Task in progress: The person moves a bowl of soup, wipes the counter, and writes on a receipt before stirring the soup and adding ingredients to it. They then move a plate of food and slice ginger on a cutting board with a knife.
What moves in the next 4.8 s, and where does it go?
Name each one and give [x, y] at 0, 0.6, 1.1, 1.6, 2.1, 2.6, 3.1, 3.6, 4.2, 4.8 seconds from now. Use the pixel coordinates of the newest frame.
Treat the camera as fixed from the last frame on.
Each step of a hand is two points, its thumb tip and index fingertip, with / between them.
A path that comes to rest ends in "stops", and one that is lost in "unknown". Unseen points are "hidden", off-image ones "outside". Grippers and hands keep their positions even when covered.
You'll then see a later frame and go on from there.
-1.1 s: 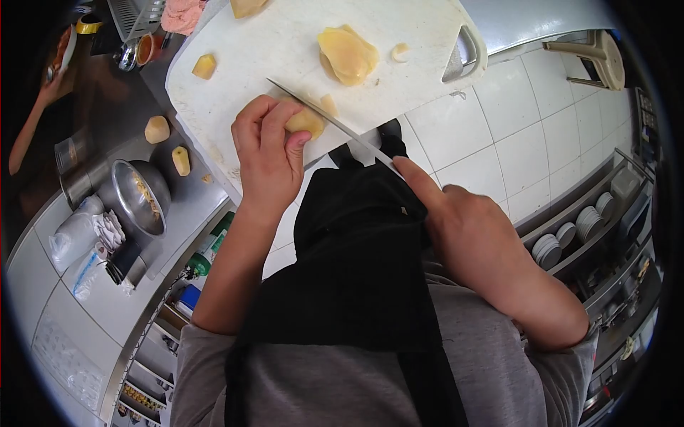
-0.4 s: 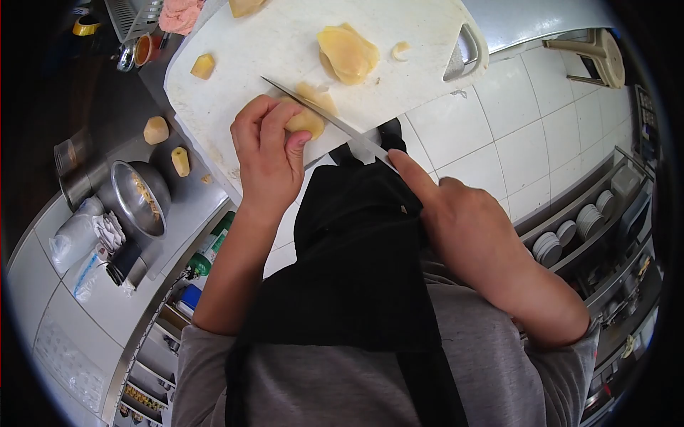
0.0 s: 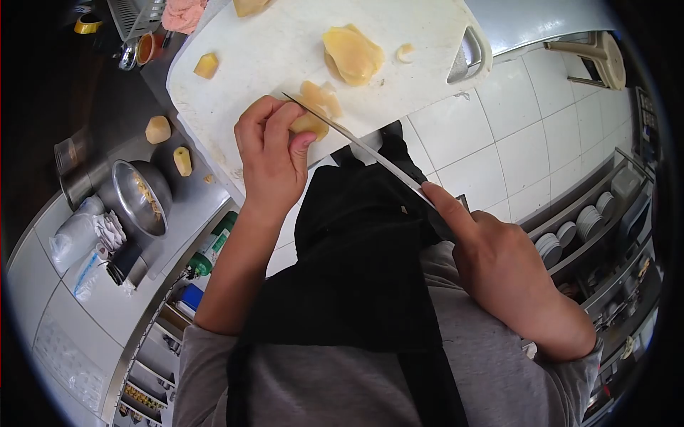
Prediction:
large kitchen knife: [387, 163] [389, 166] [357, 134] [383, 160] [388, 155] [393, 161] [391, 157] [386, 167] [357, 135] [386, 169]
left hand: [314, 128]/[300, 107] [314, 128]/[299, 106] [313, 128]/[300, 107] [314, 129]/[299, 107] [315, 129]/[301, 107] [304, 123]/[311, 89] [305, 114]/[302, 88] [308, 132]/[298, 111] stops
right hand: [474, 247]/[437, 187] [476, 245]/[440, 192] [440, 208]/[404, 153] [472, 239]/[435, 186] [468, 233]/[434, 180] [468, 236]/[435, 183] [467, 237]/[436, 184] [473, 253]/[436, 194] [435, 209]/[401, 153] [472, 248]/[436, 195]

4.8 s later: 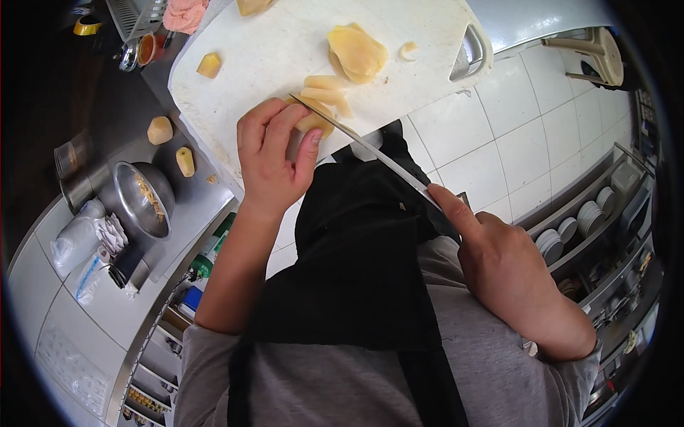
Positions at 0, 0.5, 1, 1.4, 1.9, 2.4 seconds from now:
large kitchen knife: [392, 165] [359, 133] [387, 155] [449, 198] [441, 196] [447, 193]
peeled ginger chunk: [312, 122] [313, 122] [305, 134] stops
small bunch of thin ginger slices: [326, 92] [326, 92] [326, 92] [322, 97] [320, 100] [355, 51]
left hand: [314, 131]/[304, 109] [314, 130]/[305, 109] [272, 81]/[277, 62] [315, 92]/[310, 75] [312, 101]/[300, 86] [361, 60]/[355, 47]
right hand: [478, 242]/[442, 191] [433, 203]/[402, 148] [464, 229]/[436, 179] [485, 249]/[470, 221] [480, 239]/[464, 215] [482, 244]/[470, 217]

